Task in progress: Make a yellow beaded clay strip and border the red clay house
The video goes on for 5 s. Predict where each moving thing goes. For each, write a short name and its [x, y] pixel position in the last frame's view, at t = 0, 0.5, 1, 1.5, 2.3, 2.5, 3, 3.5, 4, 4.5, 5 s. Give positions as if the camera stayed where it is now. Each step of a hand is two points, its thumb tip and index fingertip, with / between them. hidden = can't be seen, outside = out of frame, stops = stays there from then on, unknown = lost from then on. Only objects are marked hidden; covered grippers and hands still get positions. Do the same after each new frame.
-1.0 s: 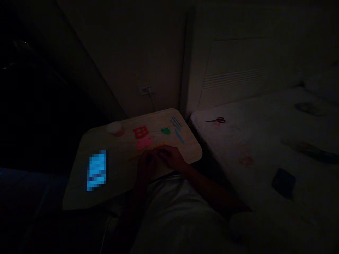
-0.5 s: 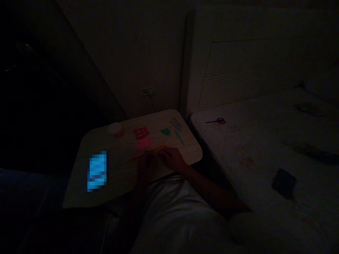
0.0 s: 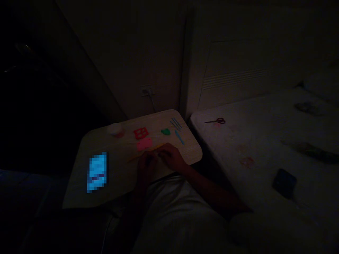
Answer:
right hand: [160, 153]/[156, 152] [158, 155]/[160, 155] [160, 153]/[157, 149] [159, 152]/[160, 156] [159, 155]/[158, 151] [158, 154]/[159, 155] [159, 155]/[159, 152] [162, 150]/[159, 152] [159, 153]/[158, 156] [160, 153]/[162, 152] [162, 149]/[162, 160]

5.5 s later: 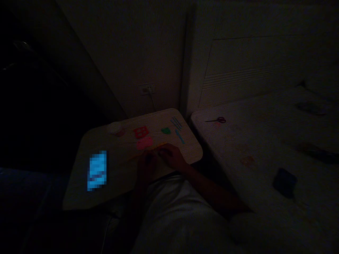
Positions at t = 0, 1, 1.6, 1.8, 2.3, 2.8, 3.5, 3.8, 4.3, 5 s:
right hand: [160, 151]/[158, 152] [158, 155]/[157, 154] [158, 155]/[158, 155] [158, 155]/[159, 155] [158, 156]/[160, 156] [161, 150]/[160, 158] [161, 154]/[157, 153] stops

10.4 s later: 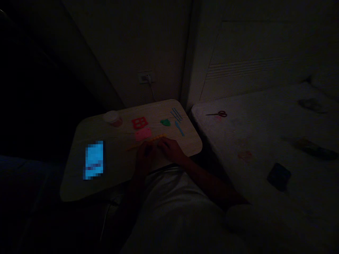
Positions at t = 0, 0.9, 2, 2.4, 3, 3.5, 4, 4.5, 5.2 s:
right hand: [159, 143]/[159, 148] [156, 147]/[157, 147] [159, 145]/[160, 142] [159, 144]/[158, 143] [160, 141]/[163, 150] [175, 132]/[174, 132] [168, 136]/[163, 134] [165, 143]/[161, 140] [162, 147]/[157, 145]

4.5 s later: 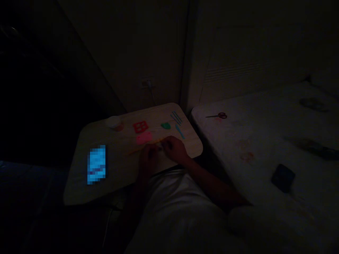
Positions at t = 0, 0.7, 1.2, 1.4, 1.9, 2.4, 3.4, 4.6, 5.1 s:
right hand: [166, 146]/[162, 143] [163, 150]/[158, 148] [160, 150]/[157, 149] [160, 150]/[157, 149] [159, 151]/[157, 145] [160, 151]/[159, 148] [159, 149]/[157, 146] [163, 149]/[161, 147] [160, 151]/[159, 147]

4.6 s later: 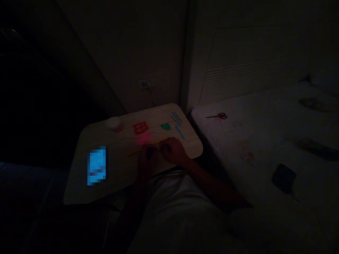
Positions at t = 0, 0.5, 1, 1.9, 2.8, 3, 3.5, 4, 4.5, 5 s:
left hand: [156, 152]/[154, 148] [157, 150]/[156, 148] [158, 151]/[156, 148] [158, 150]/[157, 149] [151, 150]/[153, 150] [156, 150]/[156, 149] [161, 151]/[160, 148] [158, 150]/[161, 150] [159, 150]/[161, 152] [155, 150]/[154, 155]
right hand: [163, 150]/[161, 148] [160, 152]/[159, 148] [157, 156]/[155, 149] [157, 157]/[157, 148] [169, 138]/[168, 139] [159, 150]/[158, 149] [158, 152]/[156, 148] [159, 155]/[157, 149] [159, 155]/[157, 151] [167, 141]/[166, 146]

